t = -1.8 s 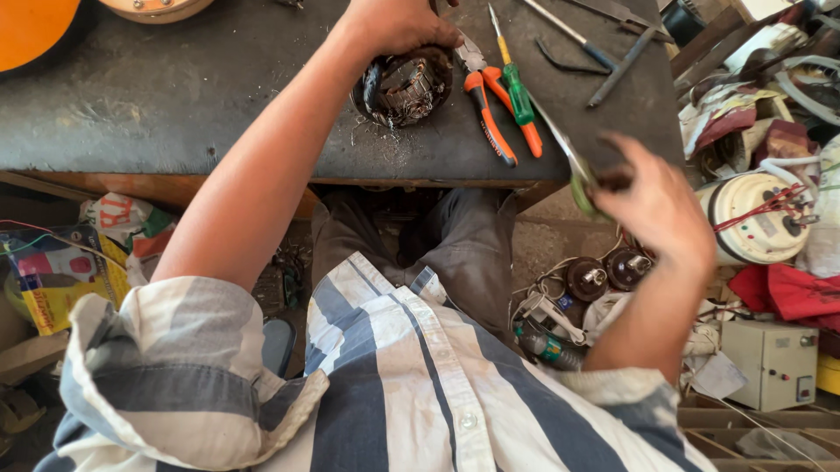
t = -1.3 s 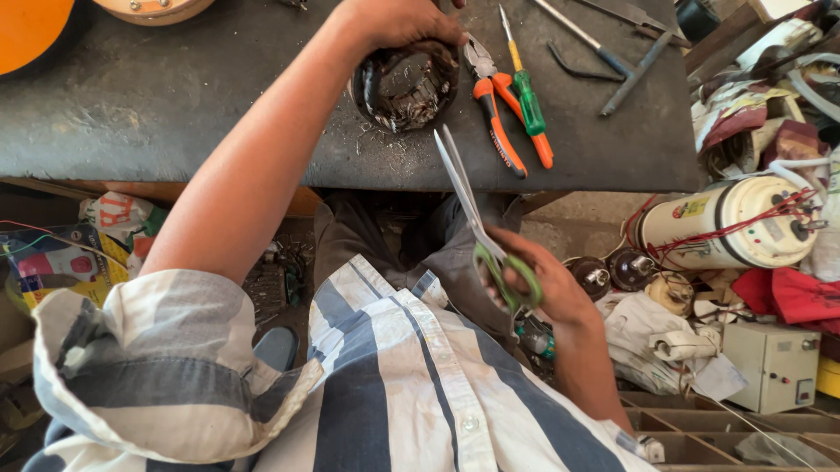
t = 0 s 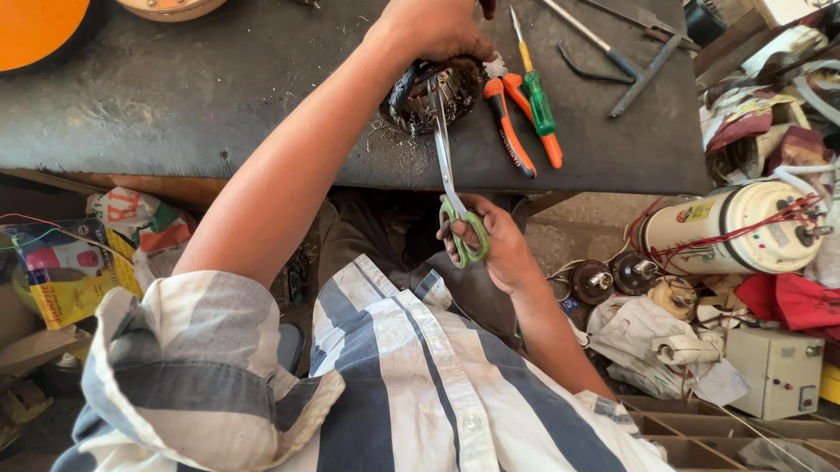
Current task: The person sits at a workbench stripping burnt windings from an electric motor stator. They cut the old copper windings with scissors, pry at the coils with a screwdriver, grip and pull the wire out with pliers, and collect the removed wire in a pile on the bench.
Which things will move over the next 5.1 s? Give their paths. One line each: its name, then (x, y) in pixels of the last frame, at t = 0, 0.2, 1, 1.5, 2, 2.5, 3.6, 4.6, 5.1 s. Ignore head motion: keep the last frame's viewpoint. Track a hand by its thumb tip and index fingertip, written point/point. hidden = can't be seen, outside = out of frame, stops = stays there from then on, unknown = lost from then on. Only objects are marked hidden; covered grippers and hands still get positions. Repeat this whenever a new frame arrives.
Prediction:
motor stator with copper windings: (432, 92) (430, 87) (445, 98) (450, 105) stops
green-handled scissors: (450, 190) (450, 185) (454, 177) (451, 158) (451, 168) (449, 162) (558, 82) stops
left hand: (491, 59)/(480, 13) (490, 55)/(481, 11) (499, 75)/(499, 21) (498, 76)/(499, 36) (498, 69)/(489, 44) (502, 75)/(492, 53) (500, 71)/(506, 28) (489, 52)/(494, 21) (501, 57)/(504, 17)
right hand: (457, 222)/(445, 203) (457, 213)/(435, 191) (455, 200)/(441, 185) (457, 173)/(442, 179) (452, 192)/(441, 184) (453, 181)/(436, 178) (519, 129)/(534, 91) (452, 122)/(457, 109) (466, 125)/(467, 105)

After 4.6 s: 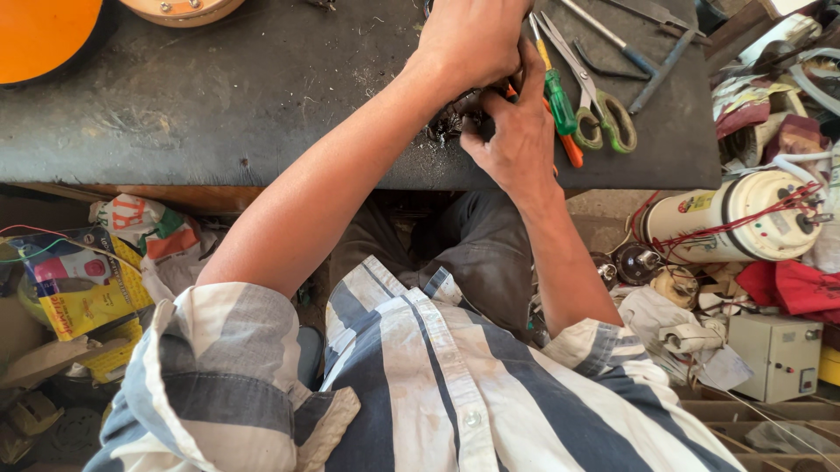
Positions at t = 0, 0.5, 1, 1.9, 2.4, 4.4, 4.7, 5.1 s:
motor stator with copper windings: (462, 105) (466, 108) (466, 108) (465, 109) (471, 109) (440, 106) stops
right hand: (471, 123)/(476, 109) (487, 126)/(489, 106) (447, 168)/(461, 131) (423, 207)/(454, 139) (455, 126)/(536, 61) (454, 144)/(461, 135) stops

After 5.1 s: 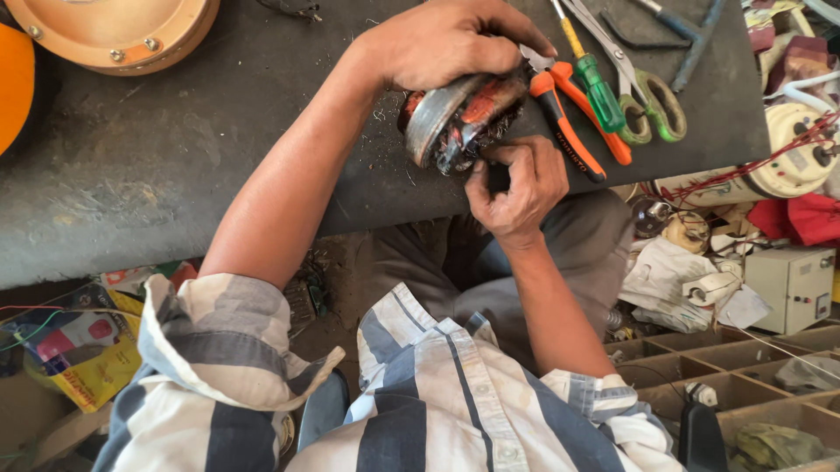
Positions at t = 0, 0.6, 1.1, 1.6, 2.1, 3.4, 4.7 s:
motor stator with copper windings: (462, 118) (448, 97) (451, 98) (453, 101) (451, 98) (457, 114) (455, 115)
left hand: (505, 60)/(539, 48) (466, 19)/(511, 12) (463, 16)/(501, 12) (469, 17)/(505, 9) (471, 18)/(507, 13) (501, 52)/(537, 22) (498, 48)/(532, 16)
right hand: (477, 161)/(494, 152) (488, 114)/(534, 44) (486, 102)/(506, 38) (521, 90)/(524, 52) (480, 170)/(482, 150) (449, 185)/(488, 124) (448, 182)/(478, 121)

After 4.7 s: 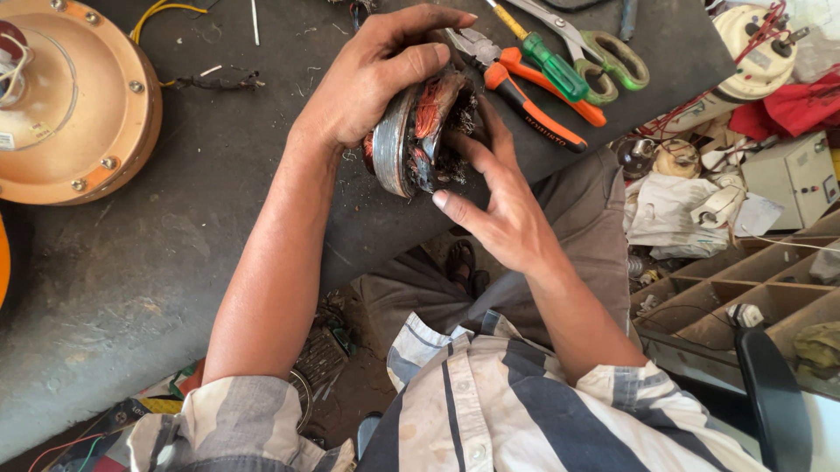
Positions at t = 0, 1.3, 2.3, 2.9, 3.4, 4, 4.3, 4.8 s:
motor stator with copper windings: (423, 134) (414, 123) (419, 126) (419, 128) (416, 129) (444, 119) (462, 107) (476, 104)
green-handled scissors: (577, 39) (576, 41) (574, 216) (543, 207) (561, 198) (542, 52) (542, 66) (542, 66)
left hand: (444, 59)/(467, 17) (425, 43)/(458, 10) (430, 50)/(465, 10) (433, 53)/(468, 13) (434, 52)/(469, 21) (462, 46)/(450, 24) (485, 68)/(444, 20) (493, 81)/(475, 31)
right hand: (437, 199)/(446, 131) (611, 67)/(614, 32) (585, 278)/(568, 206) (567, 262)/(534, 208) (567, 238)/(541, 192) (581, 95)/(573, 35) (478, 159)/(512, 58) (512, 146)/(519, 48)

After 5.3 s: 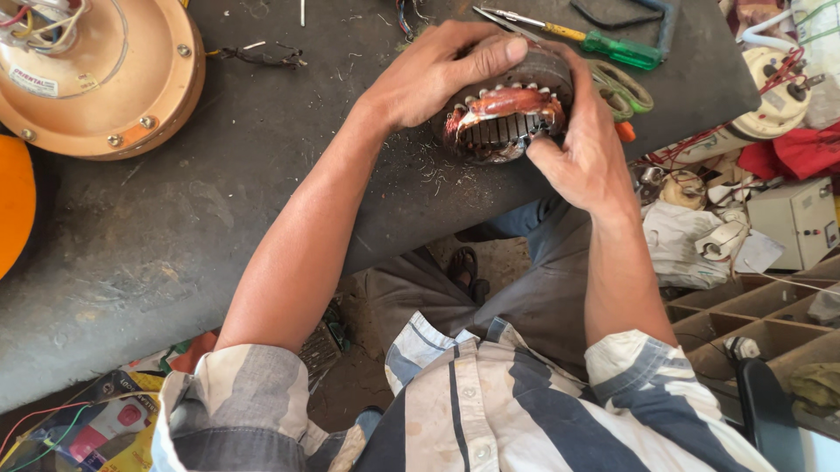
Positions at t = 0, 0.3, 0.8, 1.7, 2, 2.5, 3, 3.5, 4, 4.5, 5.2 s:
motor stator with copper windings: (505, 105) (503, 100) (504, 103) (500, 106) (501, 105) (502, 106) (502, 100) (505, 103) (522, 114) (501, 95) (495, 94)
orange-handled pliers: (584, 108) (584, 108) (584, 108) (584, 108) (582, 102) (653, 156) (533, 201) (521, 187) (531, 196) (535, 191) (535, 210)
left hand: (517, 55)/(515, 41) (514, 38)/(507, 37) (516, 48)/(514, 50) (517, 52)/(502, 60) (515, 55)/(505, 61) (509, 68)/(487, 79) (511, 63)/(488, 73) (519, 78)/(514, 49) (533, 135)/(563, 37) (514, 76)/(509, 33) (498, 82)/(508, 27)
right hand: (539, 142)/(553, 53) (540, 129)/(551, 43) (622, 124)/(642, 66) (615, 139)/(623, 101) (563, 141)/(589, 114) (648, 261)/(633, 240) (569, 289)/(543, 271) (520, 269)/(509, 251) (537, 279)/(523, 257) (552, 254)/(530, 232) (558, 285)/(523, 261)

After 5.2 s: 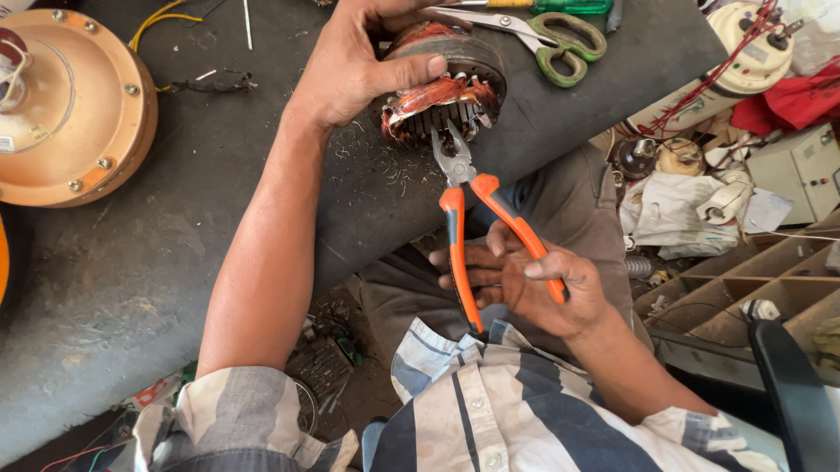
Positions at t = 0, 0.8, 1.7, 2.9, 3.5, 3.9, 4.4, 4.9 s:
motor stator with copper windings: (444, 87) (444, 87) (438, 77) (435, 71) (429, 71) (427, 73) (410, 69) (424, 83)
orange-handled pliers: (469, 194) (457, 177) (481, 178) (476, 181) (474, 183) (471, 178) (459, 195) (462, 216)
left hand: (443, 74)/(445, 19) (460, 89)/(464, 6) (451, 51)/(444, 8) (445, 32)/outside (428, 32)/outside (430, 40)/outside (393, 11)/(389, 5) (425, 44)/(415, 3)
right hand: (534, 269)/(497, 250) (492, 259)/(477, 234) (540, 247)/(492, 219) (508, 262)/(497, 237) (534, 252)/(492, 231) (533, 242)/(498, 229) (490, 268)/(483, 243) (491, 284)/(481, 273)

